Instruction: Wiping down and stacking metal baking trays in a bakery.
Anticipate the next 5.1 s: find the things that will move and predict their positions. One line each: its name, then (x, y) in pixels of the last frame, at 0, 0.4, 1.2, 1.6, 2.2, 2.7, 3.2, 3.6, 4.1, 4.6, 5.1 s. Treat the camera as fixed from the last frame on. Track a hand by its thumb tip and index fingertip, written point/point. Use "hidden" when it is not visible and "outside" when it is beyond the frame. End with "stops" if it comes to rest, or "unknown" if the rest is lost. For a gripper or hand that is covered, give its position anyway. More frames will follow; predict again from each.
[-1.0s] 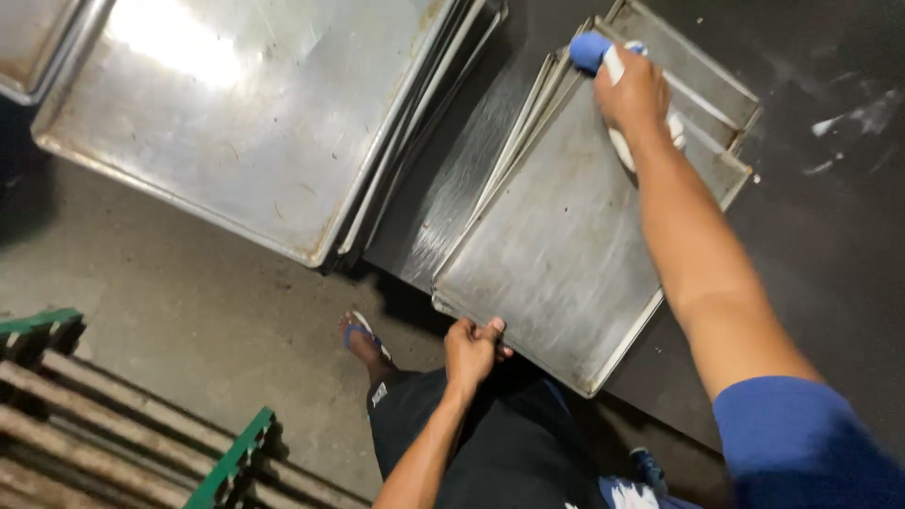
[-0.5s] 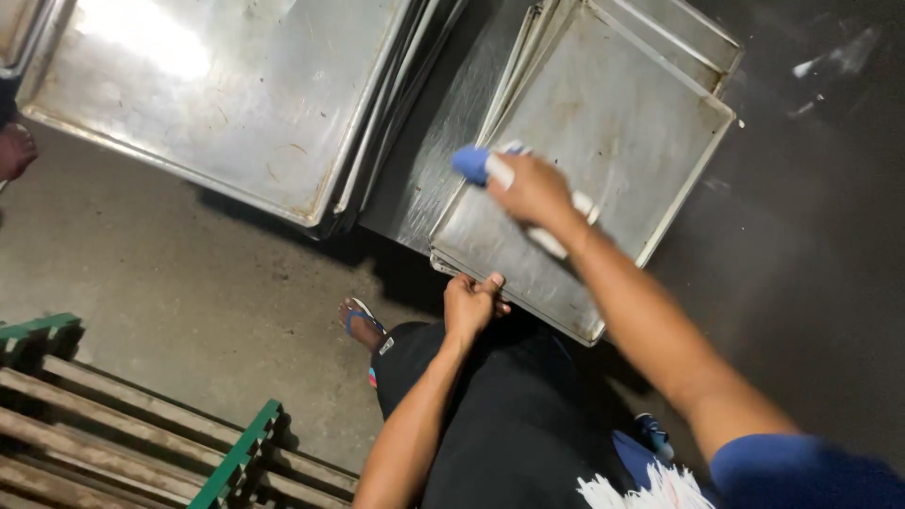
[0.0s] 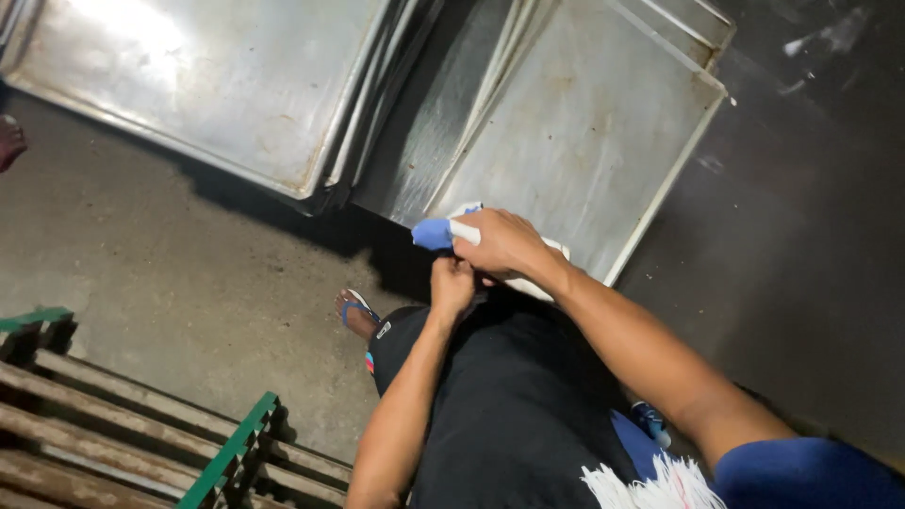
blue and white cloth: (474, 240) (518, 273) (645, 202) (721, 68) (533, 221) (638, 22) (542, 129) (644, 233) (725, 282) (639, 197) (653, 100)
metal baking tray: (580, 151) (567, 145) (571, 141) (566, 135) (570, 137) (571, 137) (569, 138) (577, 130) (662, 151) (655, 101) (581, 158)
left hand: (471, 262)/(483, 262) (466, 258)/(463, 259) (492, 246)/(462, 245) (492, 246)/(465, 240) (489, 250)/(466, 243) (489, 242)/(467, 235) (490, 249)/(467, 232) (425, 212)/(407, 197) (551, 264)/(552, 232) (580, 217)/(589, 195) (536, 263)/(526, 251)
right hand: (463, 244)/(455, 241) (506, 271)/(502, 265) (623, 198)/(640, 179) (694, 64)/(718, 35) (522, 244)/(514, 206) (616, 23)/outside (519, 152)/(519, 110) (635, 222)/(645, 214) (732, 268)/(726, 271) (636, 241)/(666, 193) (639, 121)/(643, 94)

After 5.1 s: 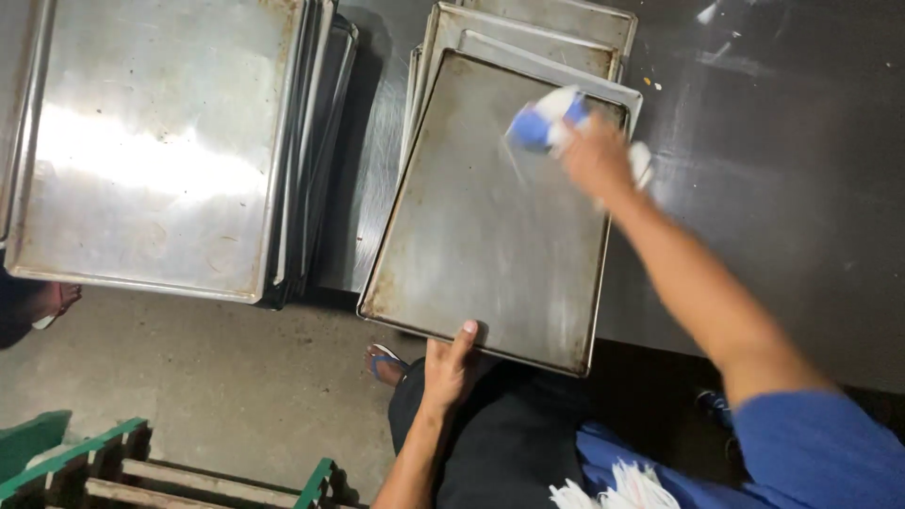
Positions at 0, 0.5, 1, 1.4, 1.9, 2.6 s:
blue and white cloth: (568, 130) (564, 124) (432, 247) (475, 52) (441, 245) (545, 90)
metal baking tray: (498, 212) (492, 201) (480, 219) (490, 221) (483, 232) (483, 228)
left hand: (470, 326)/(469, 309) (478, 316)/(475, 297) (482, 342)/(492, 328) (483, 346)/(488, 339) (483, 365)/(493, 337) (469, 360)/(482, 362)
right hand: (561, 153)/(557, 126) (551, 154)/(548, 115) (450, 266)/(411, 240) (462, 69)/(458, 35) (447, 275)/(417, 237) (528, 108)/(527, 75)

